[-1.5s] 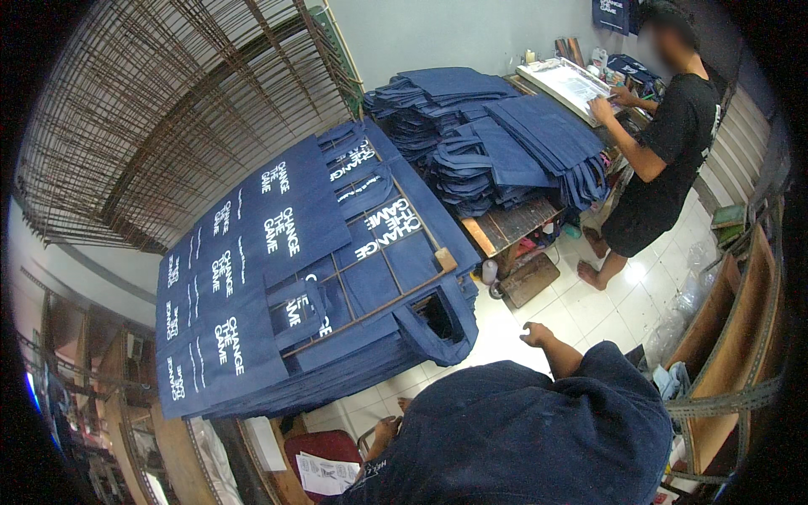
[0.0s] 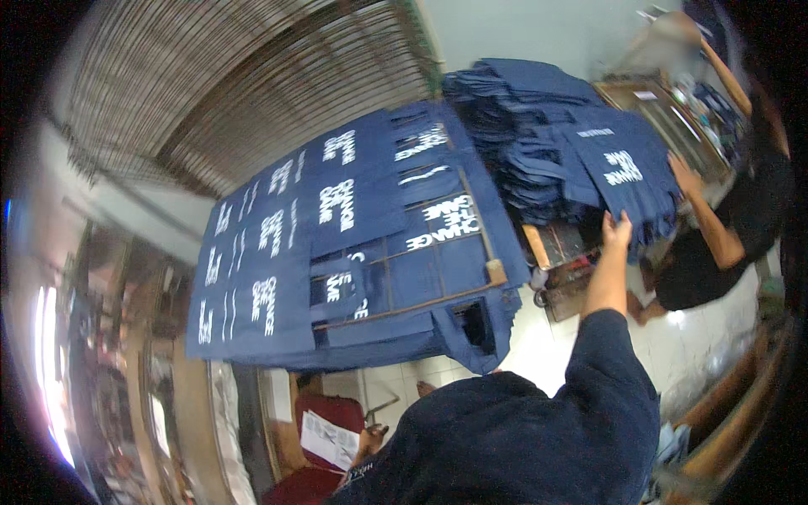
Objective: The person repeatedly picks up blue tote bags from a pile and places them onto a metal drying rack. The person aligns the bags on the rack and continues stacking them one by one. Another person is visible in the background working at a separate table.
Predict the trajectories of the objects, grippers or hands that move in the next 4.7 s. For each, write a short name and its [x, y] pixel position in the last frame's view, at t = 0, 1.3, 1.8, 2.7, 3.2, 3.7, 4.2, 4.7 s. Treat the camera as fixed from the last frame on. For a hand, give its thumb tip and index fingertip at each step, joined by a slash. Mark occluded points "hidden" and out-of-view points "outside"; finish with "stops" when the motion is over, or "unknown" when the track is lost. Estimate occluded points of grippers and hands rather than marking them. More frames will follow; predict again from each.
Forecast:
blue printed tote bag: [621, 170] [322, 280] [331, 294] [336, 294] stops
left hand: [389, 428]/[382, 425] [293, 346]/[274, 313] [297, 347]/[291, 334] [296, 347]/[290, 337] [294, 349]/[289, 338] [283, 357]/[263, 338] [370, 418]/[365, 412] [414, 398]/[406, 389]
right hand: [630, 208]/[622, 207] [430, 269]/[434, 212] [433, 298]/[447, 288] [435, 295]/[456, 270] [434, 295]/[463, 271] [531, 273]/[565, 267] [582, 344]/[580, 346] [609, 303]/[612, 302]

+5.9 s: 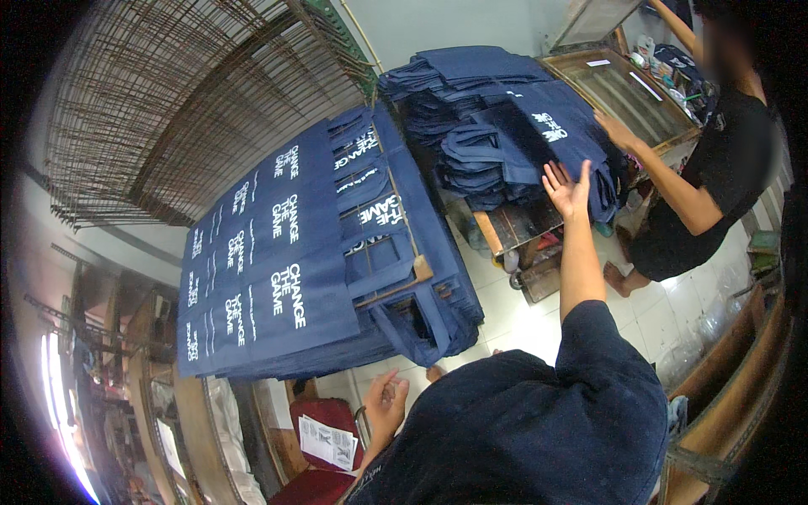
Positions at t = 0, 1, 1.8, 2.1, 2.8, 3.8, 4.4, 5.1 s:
blue printed tote bag: [548, 129] [524, 174] [358, 133] [359, 138] [358, 135] [348, 141] stops
left hand: [406, 383]/[396, 371] [464, 151]/[460, 122] [245, 269]/[228, 250] [286, 385]/[278, 378] [327, 390]/[321, 383] [446, 456]/[448, 463] [402, 453]/[407, 456] [413, 448]/[416, 451]
right hand: [591, 162]/[558, 164] [556, 252]/[506, 249] [400, 145]/[396, 133] [401, 137]/[397, 130] [409, 138]/[406, 131] [296, 113]/[304, 82] [204, 269]/[191, 236] [319, 109]/[323, 75]

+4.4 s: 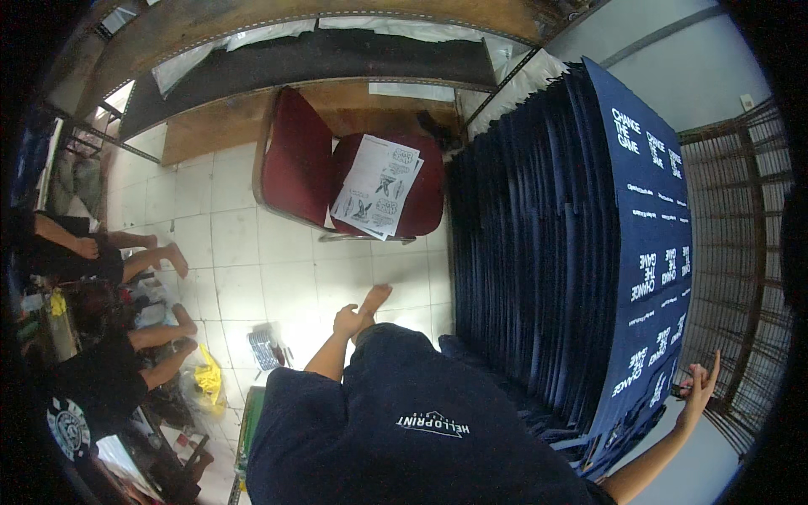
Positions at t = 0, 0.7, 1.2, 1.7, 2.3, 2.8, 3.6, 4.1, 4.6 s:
blue printed tote bag: hidden hidden hidden [583, 480] [586, 488] outside [621, 423] stops
left hand: [366, 312]/[355, 306] [367, 318]/[355, 311] [392, 307]/[386, 294] [485, 313]/[482, 298] [619, 437]/[631, 425] outside/[606, 503] [611, 408]/[626, 394] [610, 408]/[618, 398] [608, 405]/[618, 395]
right hand: [700, 366]/[718, 351] [670, 471]/[677, 470] outside [563, 472]/[554, 468] [576, 494]/[576, 491] [589, 503]/[591, 501] [581, 465]/[589, 464] stops

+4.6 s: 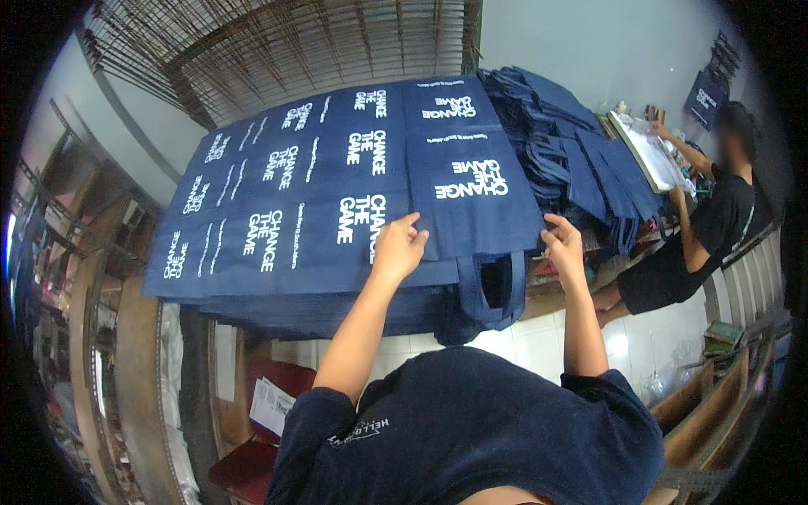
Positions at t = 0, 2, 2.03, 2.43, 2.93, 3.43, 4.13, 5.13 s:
metal wire rack shelf: [278, 53] [278, 53] [278, 53] [288, 178] [341, 198] stops
blue printed tote bag: hidden hidden hidden hidden [616, 169] [602, 178] hidden [633, 129]
left hand: [425, 235]/[417, 215] [265, 321]/[249, 316] [269, 287]/[243, 277] [354, 52]/[327, 1] outside outside outside outside
right hand: [543, 233]/[544, 217] [443, 17]/[448, 1] [444, 32]/[449, 14] [445, 205]/[455, 193] [605, 212]/[601, 213] [582, 205]/[586, 202] [554, 157]/[544, 160] [666, 98]/[663, 88]

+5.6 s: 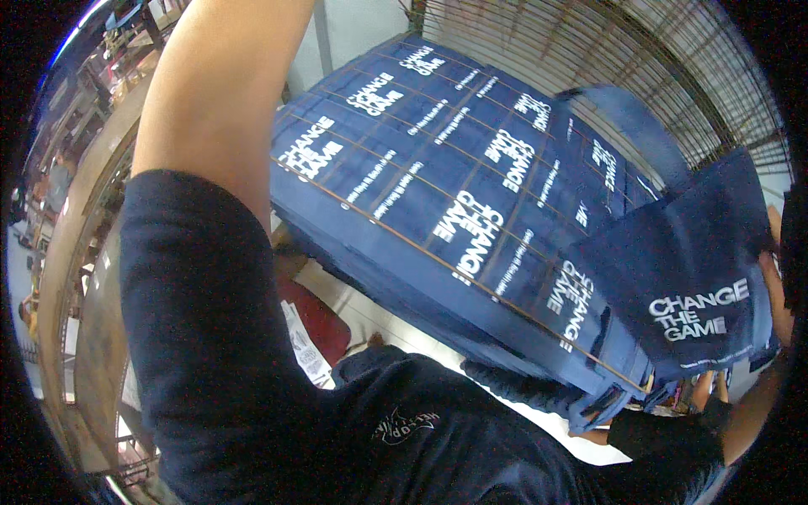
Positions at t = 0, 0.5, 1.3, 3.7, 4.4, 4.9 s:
blue printed tote bag: [688, 278] [515, 92] [405, 67] [433, 55] stops
right hand: [764, 257]/[750, 211] [533, 14]/outside [467, 90]/[479, 92] [680, 376]/[671, 380] [670, 384]/[671, 366] [662, 318]/[661, 320]

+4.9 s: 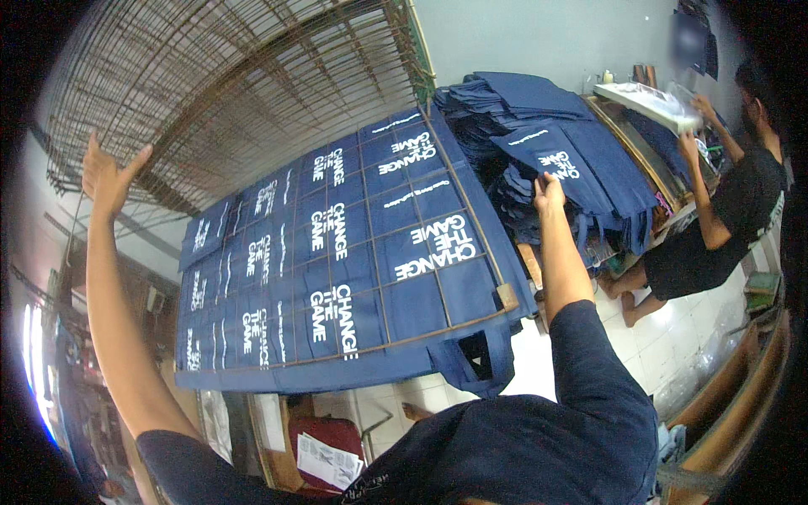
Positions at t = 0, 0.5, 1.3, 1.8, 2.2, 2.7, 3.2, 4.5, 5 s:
blue printed tote bag: [555, 164] [581, 96] [166, 321] [215, 275] [218, 279] [197, 290] stops
left hand: [142, 151]/[92, 131] [146, 150]/[97, 109] [101, 254]/[66, 230] [96, 255]/[64, 230] [96, 254]/[61, 234] stops
right hand: [544, 171]/[547, 172] [596, 67]/[605, 58] [124, 284]/[115, 277] [183, 255]/[175, 260] [189, 239]/[181, 233] [228, 263]/[231, 258] [232, 257]/[231, 254] [236, 253]/[237, 247] [223, 239]/[236, 224]

